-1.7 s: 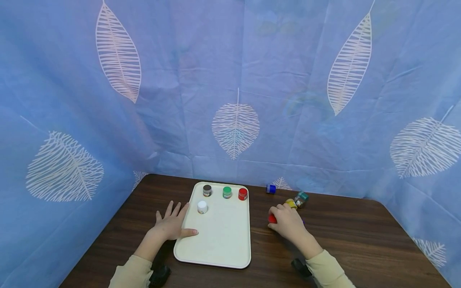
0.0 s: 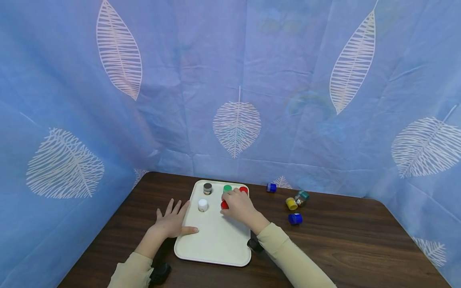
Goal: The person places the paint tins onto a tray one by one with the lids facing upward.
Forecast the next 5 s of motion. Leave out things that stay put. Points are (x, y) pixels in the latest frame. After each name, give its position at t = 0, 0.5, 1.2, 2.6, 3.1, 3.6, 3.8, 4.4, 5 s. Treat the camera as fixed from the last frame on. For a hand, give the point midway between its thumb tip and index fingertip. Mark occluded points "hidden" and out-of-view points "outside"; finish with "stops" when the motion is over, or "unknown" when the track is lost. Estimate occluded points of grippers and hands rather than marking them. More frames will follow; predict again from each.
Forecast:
right hand: (228, 208) (225, 208) (226, 207) (261, 212) (281, 216) (296, 220) stops

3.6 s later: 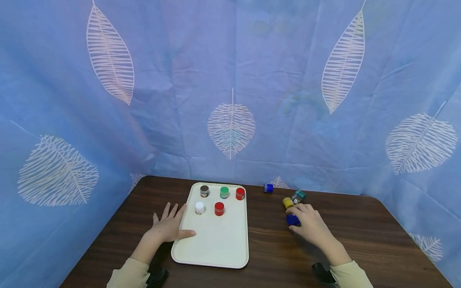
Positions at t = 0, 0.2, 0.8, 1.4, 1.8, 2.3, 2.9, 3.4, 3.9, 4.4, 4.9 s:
blue paint tin: (292, 220) (292, 219) (293, 219) (290, 218) (282, 216) (269, 213) (255, 209) (245, 208) (241, 209) stops
right hand: (293, 219) (294, 220) (294, 221) (292, 220) (285, 218) (271, 213) (256, 210) (247, 207) (244, 209) (243, 209) (254, 205)

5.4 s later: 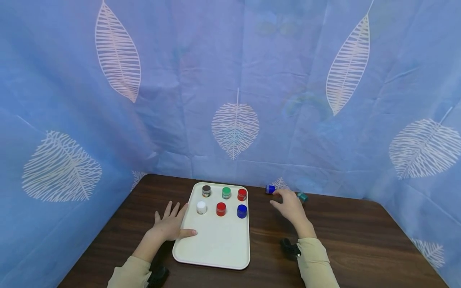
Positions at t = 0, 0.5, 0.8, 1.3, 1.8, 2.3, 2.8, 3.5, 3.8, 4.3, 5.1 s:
yellow paint tin: (290, 205) (290, 205) (290, 204) (288, 206) (285, 209) (279, 205) (274, 201) (258, 203) (248, 206) (229, 213) (206, 222)
right hand: (277, 198) (292, 199) (294, 202) (289, 207) (286, 209) (282, 205) (275, 200) (260, 204) (249, 208) (230, 216) (208, 224)

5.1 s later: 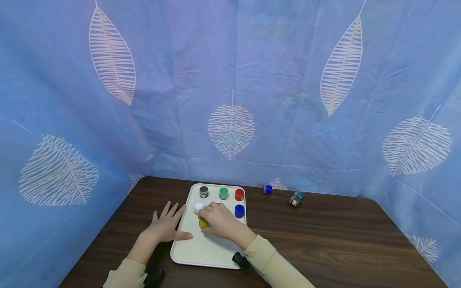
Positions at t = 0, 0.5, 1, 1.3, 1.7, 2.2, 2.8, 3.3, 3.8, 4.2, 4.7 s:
right hand: (206, 225) (200, 226) (198, 226) (198, 226) (207, 223) (228, 220) (251, 209) (271, 199) (288, 195) (295, 196) (297, 198)

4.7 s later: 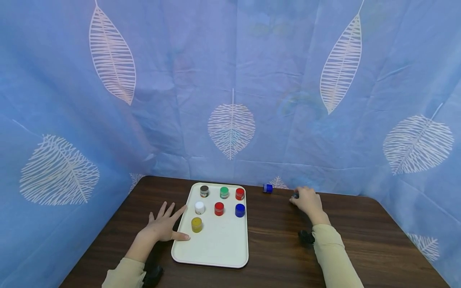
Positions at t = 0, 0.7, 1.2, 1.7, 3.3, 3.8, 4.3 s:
brown paint tin: (295, 197) (293, 199) (294, 200) (288, 204) (260, 205) (245, 210) (229, 218)
right hand: (298, 198) (297, 203) (295, 203) (293, 204) (265, 206) (249, 210) (233, 218)

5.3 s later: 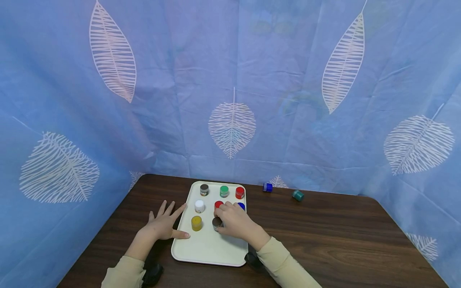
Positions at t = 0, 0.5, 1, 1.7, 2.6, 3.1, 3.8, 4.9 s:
right hand: (222, 224) (222, 224) (223, 223) (240, 206) (286, 186) (298, 188) (300, 194) (300, 198)

